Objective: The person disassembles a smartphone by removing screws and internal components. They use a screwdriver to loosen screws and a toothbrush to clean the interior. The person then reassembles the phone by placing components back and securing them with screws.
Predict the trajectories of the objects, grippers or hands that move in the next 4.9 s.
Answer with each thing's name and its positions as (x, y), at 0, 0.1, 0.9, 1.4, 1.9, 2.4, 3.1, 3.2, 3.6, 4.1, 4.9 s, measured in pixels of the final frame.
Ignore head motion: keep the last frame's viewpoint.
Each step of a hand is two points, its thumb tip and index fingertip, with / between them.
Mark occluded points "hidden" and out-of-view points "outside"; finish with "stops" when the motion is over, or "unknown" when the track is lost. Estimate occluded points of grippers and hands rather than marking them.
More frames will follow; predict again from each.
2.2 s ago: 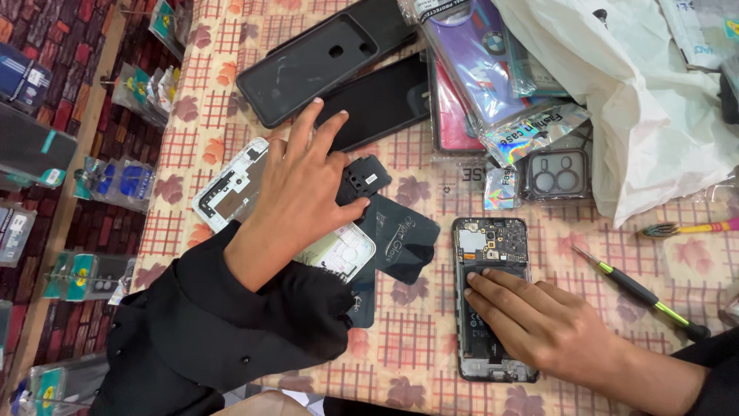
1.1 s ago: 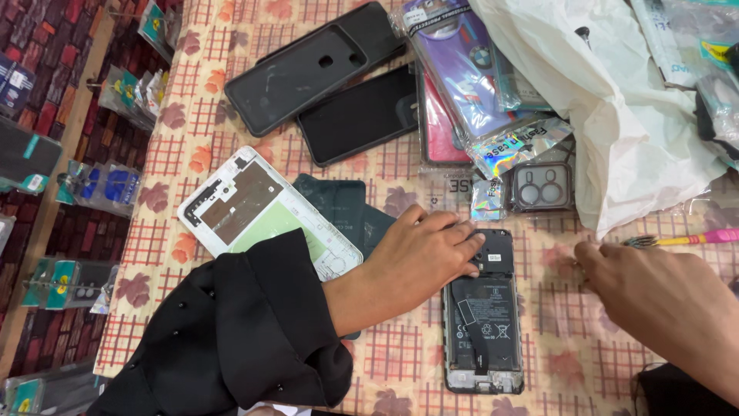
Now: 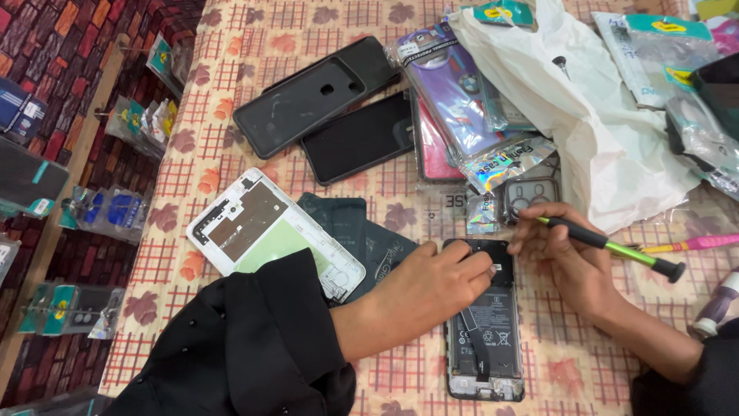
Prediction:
black plastic motherboard cover: (494, 262) (493, 260) (477, 259) (474, 261) (477, 263) stops
green and black screwdriver: (603, 243) (611, 235) (557, 220) (576, 221) (576, 220) (575, 219) (587, 218) (584, 219) (586, 232) (584, 237) (584, 243)
left hand: (459, 289)/(478, 276) (457, 290)/(477, 273) (379, 258)/(379, 253) (477, 267)/(480, 258) (473, 262)/(481, 255) (472, 258)/(481, 253) (489, 250)/(483, 241) (487, 249)/(479, 237) (487, 259)/(483, 236) (486, 257)/(484, 237) (484, 262)/(496, 219)
right hand: (561, 229)/(528, 214) (568, 230)/(528, 221) (522, 253)/(539, 198) (545, 226)/(547, 211) (540, 225)/(539, 212) (541, 225)/(541, 210) (554, 230)/(577, 195) (554, 228)/(592, 189) (549, 241)/(612, 202) (539, 245)/(618, 203) (541, 251)/(614, 214)

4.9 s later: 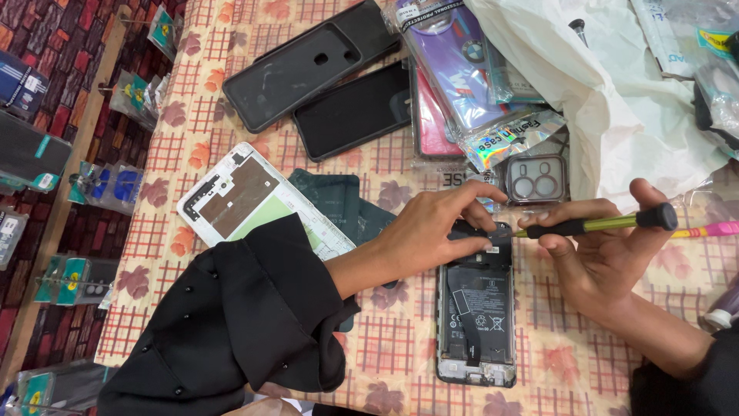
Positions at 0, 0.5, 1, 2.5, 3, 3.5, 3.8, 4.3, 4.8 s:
green and black screwdriver: (593, 225) (581, 234) (580, 238) (578, 240) (562, 245) (517, 243) (519, 234) (538, 249) (541, 233)
left hand: (485, 245)/(499, 200) (479, 233)/(496, 189) stops
right hand: (548, 234)/(629, 193) (529, 249)/(609, 204) (531, 250)/(606, 207) (529, 249)/(603, 211) (518, 259)/(607, 232) (497, 249)/(535, 229) (517, 258)/(546, 227) (527, 264)/(530, 238) (515, 256)/(570, 236)

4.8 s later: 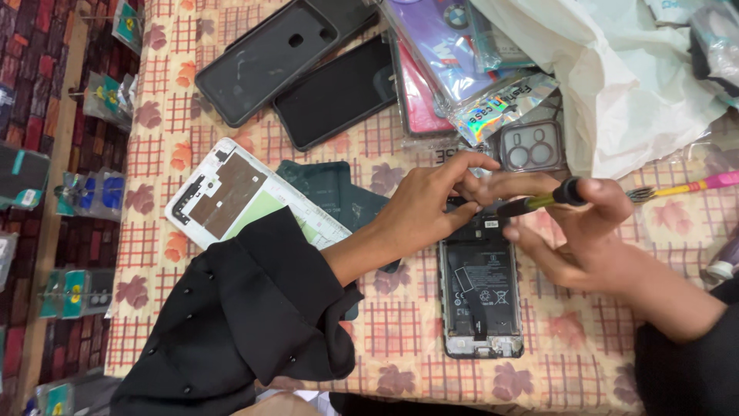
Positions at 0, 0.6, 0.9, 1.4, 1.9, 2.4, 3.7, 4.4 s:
green and black screwdriver: (537, 202) (535, 220) (533, 220) (548, 204) (548, 204) (545, 202) (529, 220) (515, 220)
left hand: (473, 206)/(492, 164) (459, 231)/(480, 172) (453, 242)/(477, 181) (441, 242)/(478, 187) (442, 246)/(471, 192) (442, 242)/(470, 192) (442, 240)/(470, 193) (444, 238)/(455, 213)
right hand: (513, 228)/(565, 202) (517, 235)/(545, 225) (538, 236)/(530, 217) (551, 223)/(536, 204) (520, 226)/(552, 186) (513, 223)/(580, 194) (517, 232)/(528, 202) (508, 226)/(512, 208)

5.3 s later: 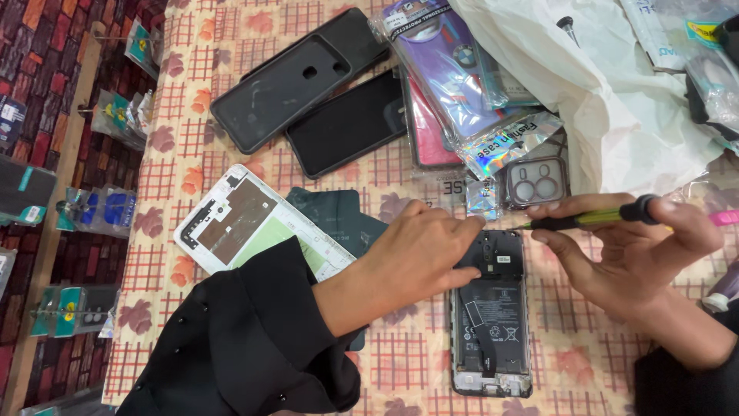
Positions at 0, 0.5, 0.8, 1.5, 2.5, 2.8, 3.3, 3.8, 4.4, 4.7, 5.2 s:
green and black screwdriver: (589, 217) (558, 250) (558, 250) (549, 236) (534, 235) (525, 249) (542, 241) (546, 237) (538, 247) (536, 247) (546, 246)
left hand: (475, 281)/(474, 224) (461, 258)/(475, 237) (452, 259)/(468, 235) (446, 261)/(466, 237) (468, 272)/(463, 248) (465, 268)/(461, 247) (465, 267)/(462, 245) stops
right hand: (549, 233)/(625, 210) (524, 265)/(600, 246) (534, 271)/(589, 244) (533, 265)/(590, 246) (516, 252)/(569, 221) (507, 275)/(552, 245) (515, 253)/(581, 220) (527, 251)/(585, 226) (509, 280)/(578, 244) (514, 277)/(571, 252) (515, 256)/(584, 224)

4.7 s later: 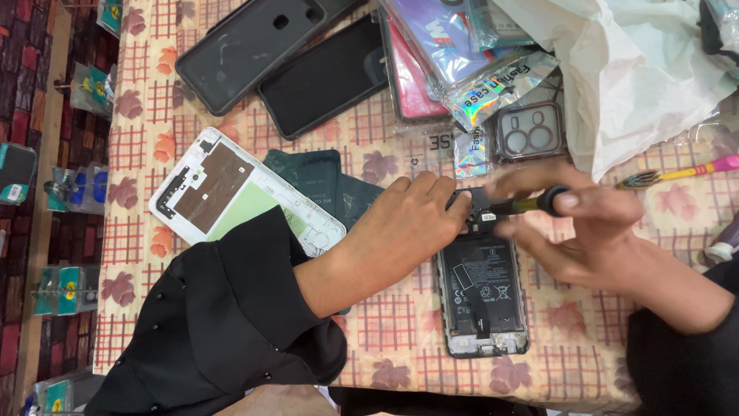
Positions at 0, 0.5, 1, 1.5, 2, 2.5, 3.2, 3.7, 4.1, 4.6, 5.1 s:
green and black screwdriver: (525, 205) (536, 202) (538, 203) (544, 208) (535, 200) (529, 194) (539, 184) (524, 216) (524, 212) (564, 204) (541, 209)
left hand: (455, 228)/(453, 199) (453, 232)/(450, 202) (452, 228)/(451, 204) (452, 229)/(449, 206) (455, 230)/(453, 201) (469, 314)/(473, 294) (445, 360)/(444, 334) (476, 346)/(474, 317) (444, 238)/(439, 215) (429, 234)/(417, 230) (469, 258)/(451, 218)
right hand: (504, 238)/(563, 207) (505, 216)/(578, 175) (506, 212)/(563, 184) (507, 216)/(576, 202) (509, 220)/(567, 185) (503, 214)/(565, 184) (514, 198)/(558, 145) (499, 249)/(563, 218) (499, 249)/(559, 217) (533, 218)/(610, 203) (517, 222)/(583, 202)

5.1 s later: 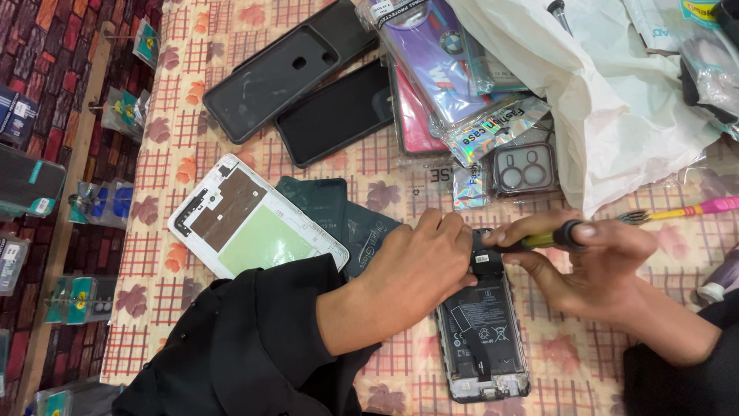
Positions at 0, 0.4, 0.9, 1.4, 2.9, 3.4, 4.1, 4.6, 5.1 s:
black plastic motherboard cover: (482, 254) (482, 255) (483, 254) (477, 253) (480, 257) (439, 240) (360, 199) (361, 206) (359, 207)
green and black screwdriver: (536, 242) (531, 248) (522, 253) (514, 252) (574, 209) (620, 238) (393, 195) (386, 202) (378, 212)
left hand: (468, 285)/(451, 246) (470, 292)/(451, 250) (467, 287)/(448, 257) (455, 268)/(451, 244) (458, 283)/(459, 231) (428, 252)/(431, 228) (357, 203)/(356, 159) stops
right hand: (513, 253)/(573, 238) (509, 256)/(572, 239) (509, 263)/(563, 253) (507, 262)/(548, 242) (546, 226)/(640, 183) (581, 245)/(704, 233) (381, 210)/(408, 178) (374, 219)/(398, 191) (364, 225)/(380, 204)

